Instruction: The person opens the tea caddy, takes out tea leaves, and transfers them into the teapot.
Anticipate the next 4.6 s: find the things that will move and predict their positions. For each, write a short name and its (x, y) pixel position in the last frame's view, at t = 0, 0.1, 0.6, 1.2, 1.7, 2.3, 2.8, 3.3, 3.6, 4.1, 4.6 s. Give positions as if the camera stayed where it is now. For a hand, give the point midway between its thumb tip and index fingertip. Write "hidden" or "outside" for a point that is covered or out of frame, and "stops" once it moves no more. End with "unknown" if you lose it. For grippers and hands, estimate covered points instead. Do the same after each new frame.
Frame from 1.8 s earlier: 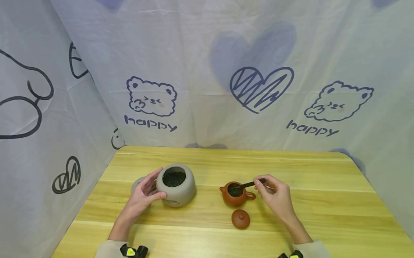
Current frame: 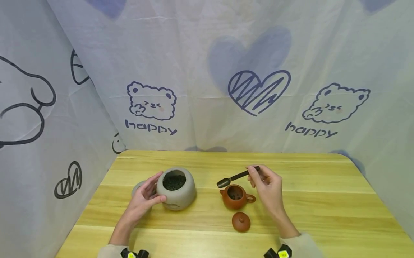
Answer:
dark wooden tea scoop: (238, 176) (235, 175) (220, 169) (201, 167) (185, 171) (185, 171) (188, 171) (186, 175) (183, 178) (182, 179) (186, 177)
right hand: (245, 167) (242, 166) (228, 161) (207, 160) (189, 164) (181, 169) (183, 173) (184, 173) (185, 172) (188, 170) (191, 168)

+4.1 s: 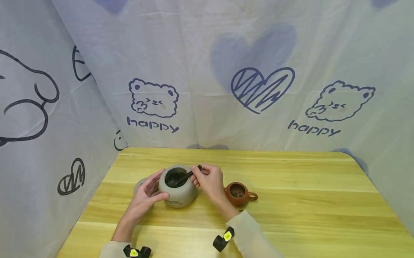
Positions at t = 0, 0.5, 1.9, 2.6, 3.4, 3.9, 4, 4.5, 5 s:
dark wooden tea scoop: (186, 177) (189, 174) (195, 170) (204, 171) (222, 172) (235, 173) (238, 174) (249, 180) (253, 184)
right hand: (191, 168) (194, 166) (203, 161) (213, 161) (230, 163) (244, 165) (247, 166) (258, 172) (261, 177)

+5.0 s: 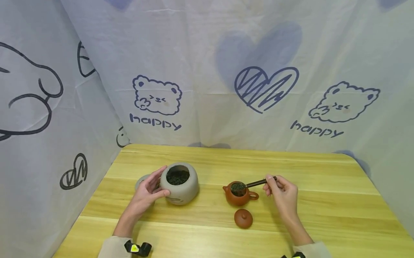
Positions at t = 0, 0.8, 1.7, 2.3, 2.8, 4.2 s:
dark wooden tea scoop: (254, 183) (253, 184) (254, 182) (269, 179) (282, 187) (280, 197)
right hand: (262, 176) (256, 177) (257, 177) (277, 175) (285, 187) (278, 203)

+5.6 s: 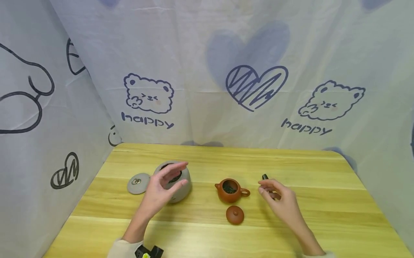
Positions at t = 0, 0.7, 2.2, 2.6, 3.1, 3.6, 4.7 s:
red clay teapot lid: (235, 214) (235, 214) (234, 215) (235, 210) (238, 194) (235, 192) (230, 187)
left hand: (186, 171) (209, 177) (218, 182) stops
right hand: (255, 183) (239, 193) (230, 210) (231, 204) (234, 190) (230, 186) (226, 179)

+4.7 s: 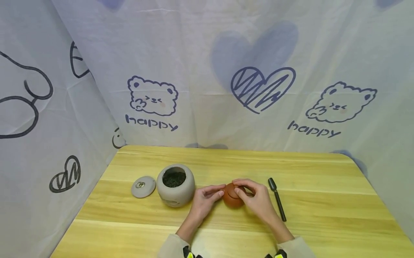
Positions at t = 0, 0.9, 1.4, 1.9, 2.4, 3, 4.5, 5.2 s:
left hand: (222, 186) (222, 185) (221, 184) (219, 178) (203, 167) (162, 160) (144, 180) (142, 183)
right hand: (231, 183) (232, 184) (234, 181) (239, 174) (223, 170) (207, 170) (186, 180) (186, 178)

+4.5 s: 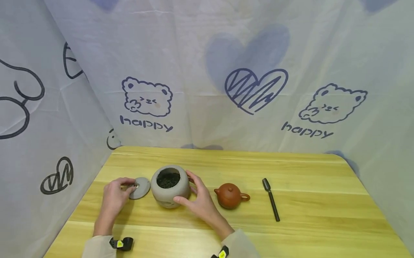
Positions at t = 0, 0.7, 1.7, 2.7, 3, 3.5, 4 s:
gray tea caddy lid with ring pull: (138, 188) (137, 187) (136, 188) (150, 178) (159, 179) (166, 178) (169, 177)
left hand: (138, 181) (136, 183) (135, 182) (148, 172) (156, 173) (164, 171) (166, 170)

